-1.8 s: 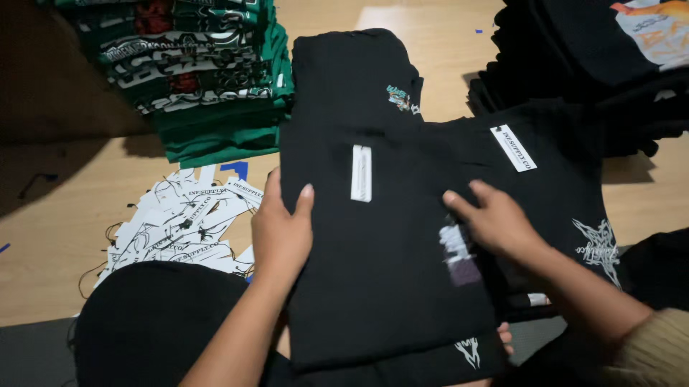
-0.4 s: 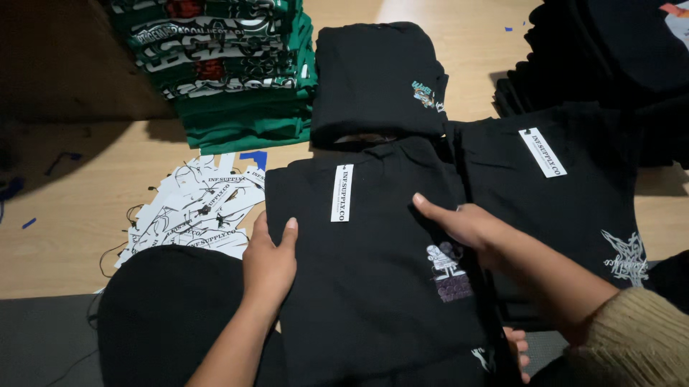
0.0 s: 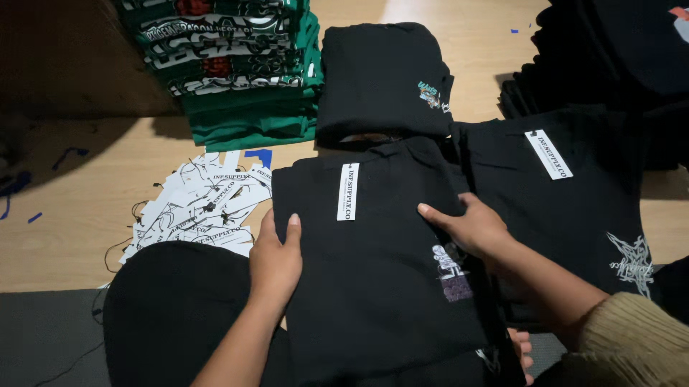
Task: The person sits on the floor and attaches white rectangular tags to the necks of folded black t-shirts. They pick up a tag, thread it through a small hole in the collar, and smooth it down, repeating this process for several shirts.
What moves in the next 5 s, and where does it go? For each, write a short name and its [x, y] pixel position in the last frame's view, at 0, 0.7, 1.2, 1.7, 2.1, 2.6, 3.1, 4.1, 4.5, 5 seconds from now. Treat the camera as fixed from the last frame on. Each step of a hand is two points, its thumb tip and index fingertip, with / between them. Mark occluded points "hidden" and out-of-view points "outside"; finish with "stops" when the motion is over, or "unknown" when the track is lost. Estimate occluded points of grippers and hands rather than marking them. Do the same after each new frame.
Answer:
folded black t-shirt with white and purple cartoon print: [382, 263] [390, 239] [390, 248] [520, 198] [552, 205] [552, 200] [547, 200] [549, 207] [565, 198] [565, 198]
left hand: [291, 213]/[273, 208] [299, 201]/[275, 185] [295, 199]/[278, 182] [440, 135]/[420, 114] [496, 163]/[463, 134] [548, 170]/[525, 121] [557, 187]/[517, 136] [558, 199]/[515, 146] [433, 189]/[407, 154] [385, 230]/[358, 198]
right hand: [420, 208]/[458, 201] [425, 184]/[442, 179] [443, 185]/[448, 186] [624, 144]/[629, 171] [644, 169]/[658, 188] [619, 148]/[633, 129] [610, 144]/[625, 120] [573, 139]/[588, 110] [469, 187]/[474, 151] [412, 248]/[413, 209]

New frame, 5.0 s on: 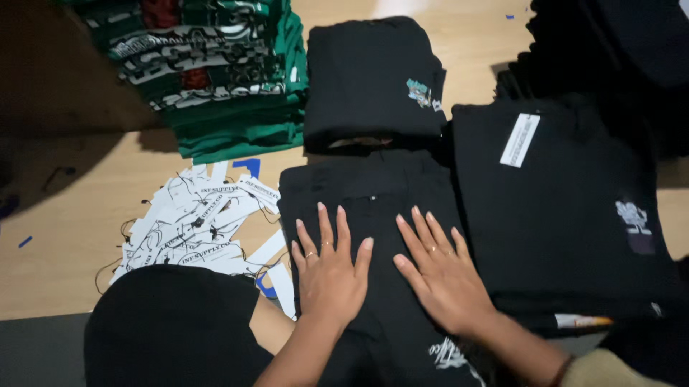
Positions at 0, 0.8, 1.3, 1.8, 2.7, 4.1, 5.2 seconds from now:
left hand: [369, 243]/[341, 209] [287, 255]/[274, 255] [235, 209]/[236, 216] [222, 204]/[222, 203] [359, 233]/[356, 219] [369, 226]/[370, 227] [361, 195]/[356, 197]
right hand: [397, 261]/[398, 219] [396, 259]/[396, 218] [392, 257]/[394, 218] [392, 256]/[395, 218] [367, 249]/[364, 240] [380, 222]/[376, 235] [375, 194]/[377, 188]

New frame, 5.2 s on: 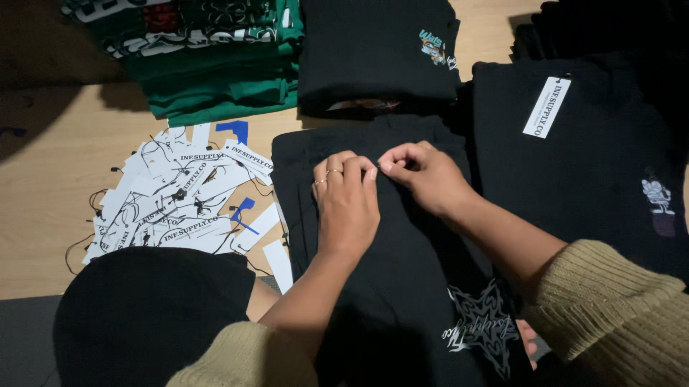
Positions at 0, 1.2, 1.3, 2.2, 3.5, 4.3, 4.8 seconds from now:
right hand: [384, 168]/[385, 161] [384, 168]/[385, 166] [379, 171]/[385, 166] [382, 172]/[385, 167] [389, 175]/[389, 165] [392, 189]/[386, 178] [390, 177]/[393, 170]

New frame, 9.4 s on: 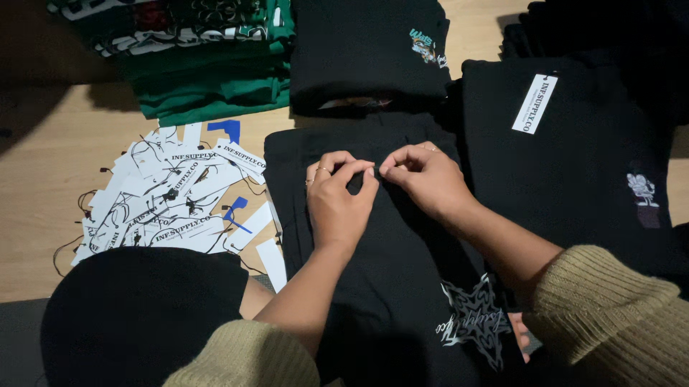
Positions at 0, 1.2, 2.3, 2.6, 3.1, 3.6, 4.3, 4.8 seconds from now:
white rectangular tag with black string: hidden hidden hidden hidden hidden hidden [276, 229] [294, 209]
right hand: [384, 174]/[385, 168] [380, 176]/[383, 170] [383, 176]/[385, 173] [379, 173]/[384, 171] [384, 168]/[388, 167] [381, 173]/[384, 165] [398, 155]/[393, 154] [424, 161]/[422, 158]

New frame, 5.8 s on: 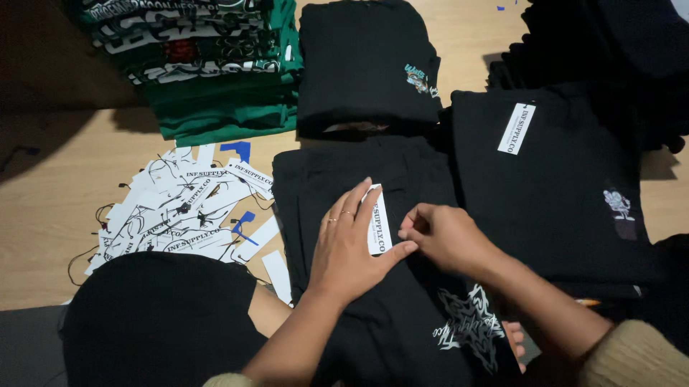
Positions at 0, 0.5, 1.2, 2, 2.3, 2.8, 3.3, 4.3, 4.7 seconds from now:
white rectangular tag with black string: [377, 219] [371, 221] [368, 205] stops
left hand: [414, 248]/[376, 190] [389, 254]/[372, 192] [370, 236]/[370, 191] [371, 229]/[369, 191] [370, 229]/[368, 190] [370, 228]/[369, 191] [369, 228]/[369, 192] [380, 227]/[372, 193] [380, 227]/[372, 194]
right hand: [405, 235]/[407, 232] [393, 200]/[390, 198] [389, 213]/[389, 202] [372, 227]/[404, 214] [374, 231]/[396, 214] [381, 218]/[395, 212] [382, 220]/[389, 177] [374, 221]/[386, 225] [391, 221]/[396, 187]

